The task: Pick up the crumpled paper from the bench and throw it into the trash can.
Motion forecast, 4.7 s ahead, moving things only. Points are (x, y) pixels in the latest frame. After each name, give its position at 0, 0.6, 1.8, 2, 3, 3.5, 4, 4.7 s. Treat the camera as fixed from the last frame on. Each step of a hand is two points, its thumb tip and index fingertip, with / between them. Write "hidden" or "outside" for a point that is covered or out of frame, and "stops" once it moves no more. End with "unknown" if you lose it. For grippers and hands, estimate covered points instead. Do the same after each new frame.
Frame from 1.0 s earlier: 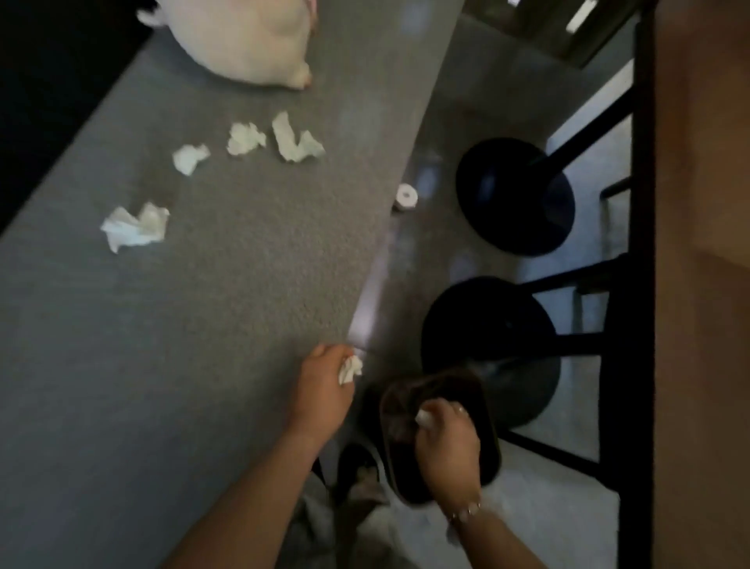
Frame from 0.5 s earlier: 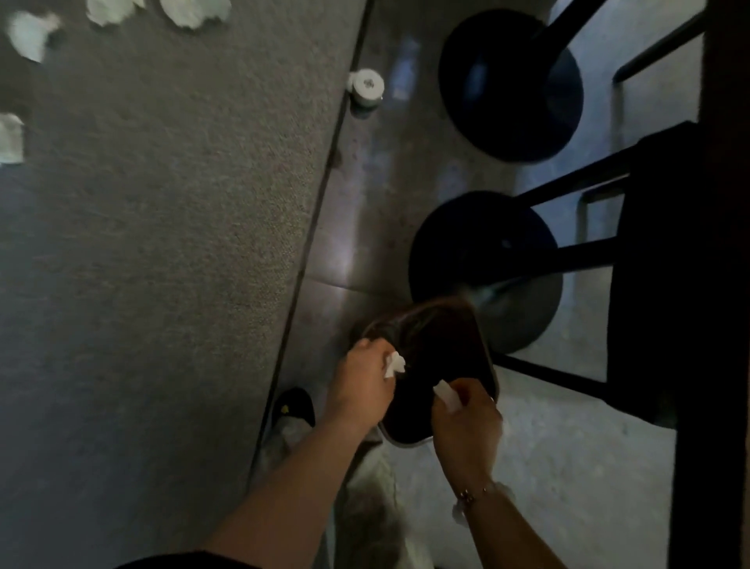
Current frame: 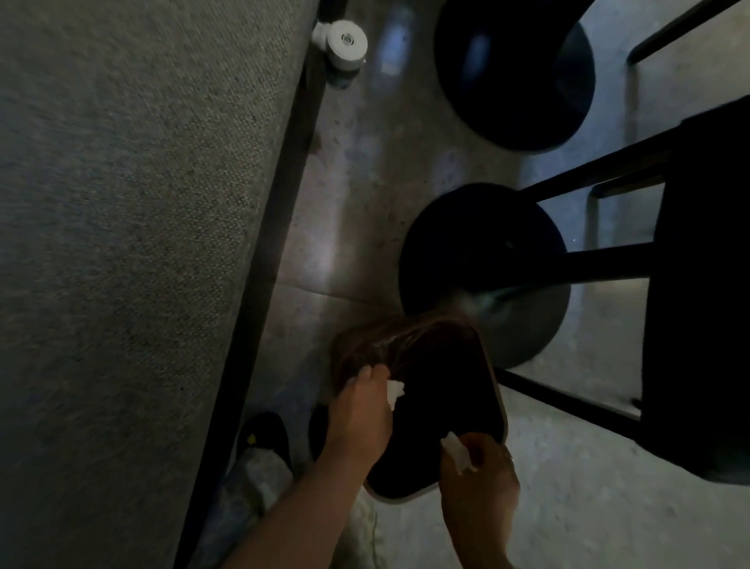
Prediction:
crumpled white paper: (457, 452) (443, 420) hidden hidden hidden hidden hidden hidden
large crumpled white paper: outside outside outside outside outside outside (18, 185) (316, 465)
long crumpled white paper: outside outside outside outside outside (83, 39) (212, 240) (440, 504)
left hand: (383, 395)/(388, 373) (364, 421)/(367, 376) outside outside outside outside (38, 187)/(37, 123) (336, 445)/(325, 461)
right hand: (443, 442)/(455, 441) (432, 409)/(445, 408) outside outside outside (97, 41)/(98, 35) (203, 236)/(220, 230) (433, 493)/(431, 482)

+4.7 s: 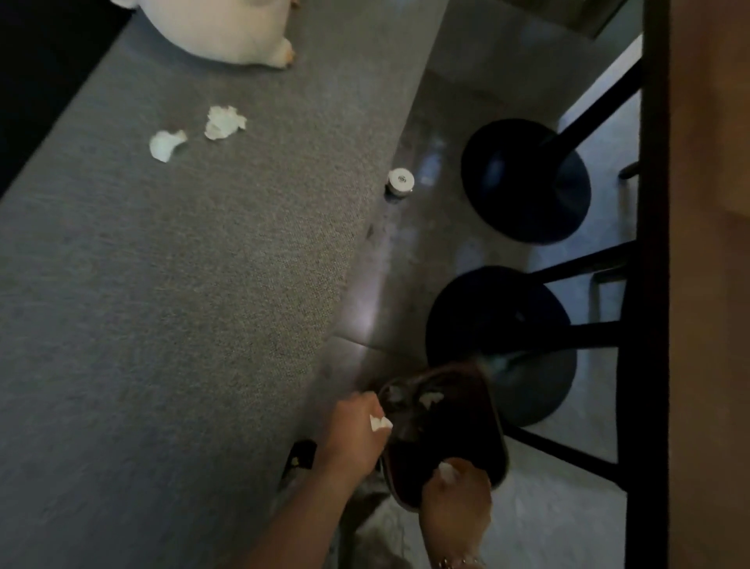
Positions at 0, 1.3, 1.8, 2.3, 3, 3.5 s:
small crumpled white paper: (165, 144) (165, 144) (165, 144) (182, 142) (275, 233) (421, 404)
crumpled white paper wad: (224, 122) (224, 122) (224, 122) (216, 139) (307, 234) (438, 424)
left hand: (387, 420)/(384, 421) (383, 386)/(334, 346) (170, 180)/(140, 146) (180, 142)/(174, 124) (280, 232)/(279, 222) (430, 400)/(432, 388)

